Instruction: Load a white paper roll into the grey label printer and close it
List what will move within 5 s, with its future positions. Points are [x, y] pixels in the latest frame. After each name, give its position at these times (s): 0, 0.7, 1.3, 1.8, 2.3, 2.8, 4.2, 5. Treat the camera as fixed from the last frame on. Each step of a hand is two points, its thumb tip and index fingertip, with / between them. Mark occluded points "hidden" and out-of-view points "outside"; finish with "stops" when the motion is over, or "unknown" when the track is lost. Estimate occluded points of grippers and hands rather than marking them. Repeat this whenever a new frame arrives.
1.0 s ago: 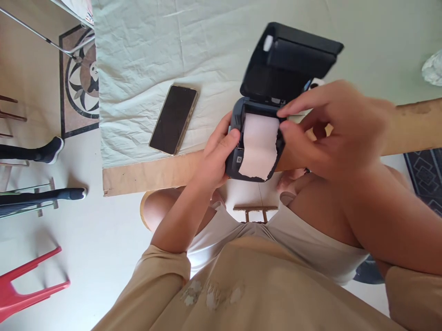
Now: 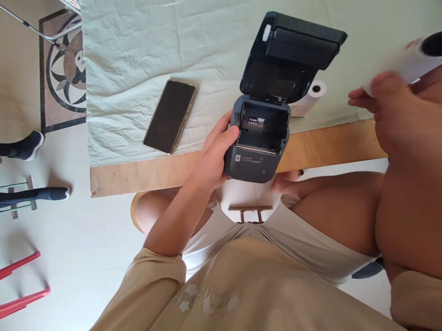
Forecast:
white paper roll with wide black core: [311, 122] [381, 82] stops
white paper roll with narrow core: [309, 97] [304, 104] [349, 83] [273, 120] [257, 139] [251, 158] [260, 142] [279, 134]
left hand: [232, 114]/[250, 115] [230, 114]/[249, 119] [231, 120]/[245, 120] [236, 118]/[247, 113] [252, 143]/[245, 119] [243, 142]/[238, 112] [217, 106]/[251, 119] [244, 119]/[256, 111]

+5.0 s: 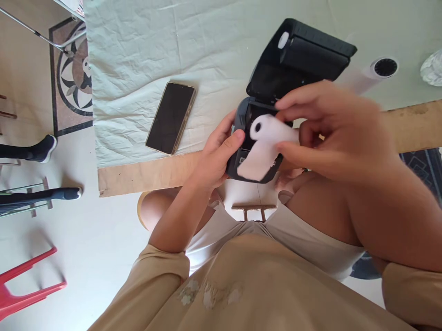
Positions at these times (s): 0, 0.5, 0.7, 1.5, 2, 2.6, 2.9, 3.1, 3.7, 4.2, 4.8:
grey label printer: [260, 132] [253, 128] [253, 128] [253, 128] [252, 128] [253, 128] [253, 128] [254, 128] [249, 126] [253, 136] [255, 136]
white paper roll with wide black core: [373, 74] [373, 74] [373, 74] [387, 52] [385, 65] [409, 60] [389, 61] [278, 112] [246, 137] [252, 164] [252, 167]
white paper roll with narrow core: [273, 135] [322, 95] [306, 98] stops
left hand: [239, 119]/[253, 111] [229, 117]/[244, 115] [229, 118]/[244, 115] [231, 114]/[242, 119] [235, 110]/[242, 119] [235, 117]/[245, 118] [236, 110]/[245, 116] [238, 111]/[246, 112] [243, 135]/[241, 122] [245, 153]/[241, 114] [248, 136]/[245, 118]
right hand: [275, 145]/[273, 108] [294, 112]/[307, 88] [286, 118]/[297, 90] [348, 89]/[414, 15] [383, 78]/[391, 60] [410, 47]/[399, 34] [313, 122]/[361, 31] [272, 126]/[276, 105] [252, 162]/[259, 159] [268, 133]/[265, 107] [254, 151]/[253, 99]

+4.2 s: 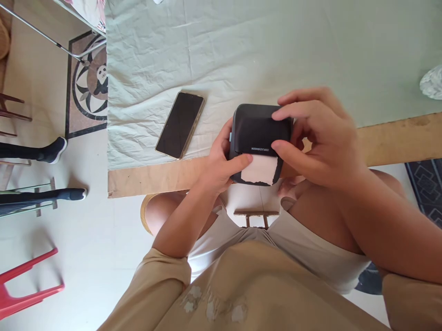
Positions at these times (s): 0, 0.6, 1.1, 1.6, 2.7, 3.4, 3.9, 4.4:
grey label printer: [260, 143] [261, 143] [262, 146] [265, 138] [256, 133] stops
white paper roll with wide black core: [260, 169] [260, 174] [258, 174] [269, 144] hidden [398, 85] stops
white paper roll with narrow core: [309, 111] [309, 111] [309, 111] [309, 111] [309, 111] [305, 105] [318, 102] [320, 107]
left hand: [252, 159]/[248, 123] [255, 143]/[252, 126] [230, 122]/[249, 128] [243, 130]/[255, 122] [220, 114]/[245, 126] [226, 120]/[244, 125] [230, 124]/[246, 126] [228, 120]/[246, 126]
right hand: [274, 140]/[272, 116] [260, 157]/[259, 109] [266, 167]/[263, 118] [303, 116]/[305, 121] unknown

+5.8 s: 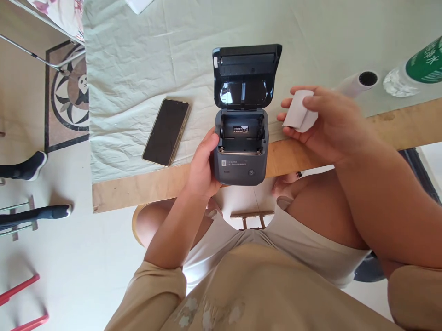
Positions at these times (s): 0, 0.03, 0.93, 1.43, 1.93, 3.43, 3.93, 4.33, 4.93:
grey label printer: [241, 138] [241, 138] [246, 143] [248, 142] stops
white paper roll with narrow core: [300, 110] [301, 109] [247, 155] [249, 154] [250, 153] [246, 173] [244, 171] [252, 147] [278, 138]
left hand: [214, 126]/[231, 133] [213, 126]/[231, 133] [229, 132]/[235, 134] [249, 161]/[228, 114] [243, 166]/[229, 114] [233, 150]/[231, 117] [210, 130]/[233, 116] [233, 136]/[240, 118] [233, 142]/[239, 120]
right hand: [290, 103]/[293, 91] [289, 106]/[292, 89] [266, 156]/[264, 171] [264, 144]/[266, 118] [267, 138]/[284, 83] [249, 159]/[245, 114] [258, 164]/[249, 118] [290, 114]/[302, 121] [275, 147]/[276, 118]

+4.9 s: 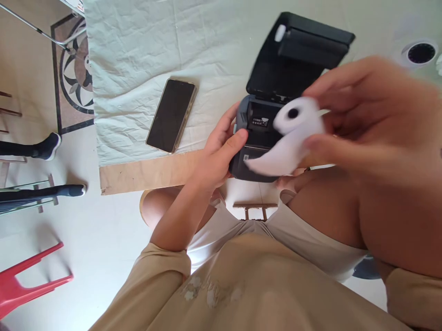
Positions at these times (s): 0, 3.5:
white paper roll with wide black core: [416, 55] [344, 91]
left hand: [242, 129]/[249, 104] [236, 109]/[245, 106]
right hand: [291, 136]/[295, 100] [331, 93]/[310, 50]

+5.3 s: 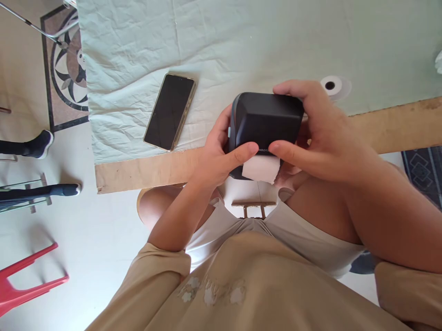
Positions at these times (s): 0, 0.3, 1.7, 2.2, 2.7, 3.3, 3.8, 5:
grey label printer: [264, 134] [261, 133] hidden [259, 120] stops
white paper roll with wide black core: [261, 168] [259, 165] [286, 140] [354, 97] [420, 55] stops
white paper roll with narrow core: [332, 87] [332, 87] [332, 87] [332, 87] [332, 87] [338, 84] [365, 76] [315, 100]
left hand: [254, 148]/[248, 109] [257, 132]/[252, 110] unknown
right hand: [265, 147]/[267, 98] [260, 145]/[264, 98] [289, 153]/[282, 130] unknown

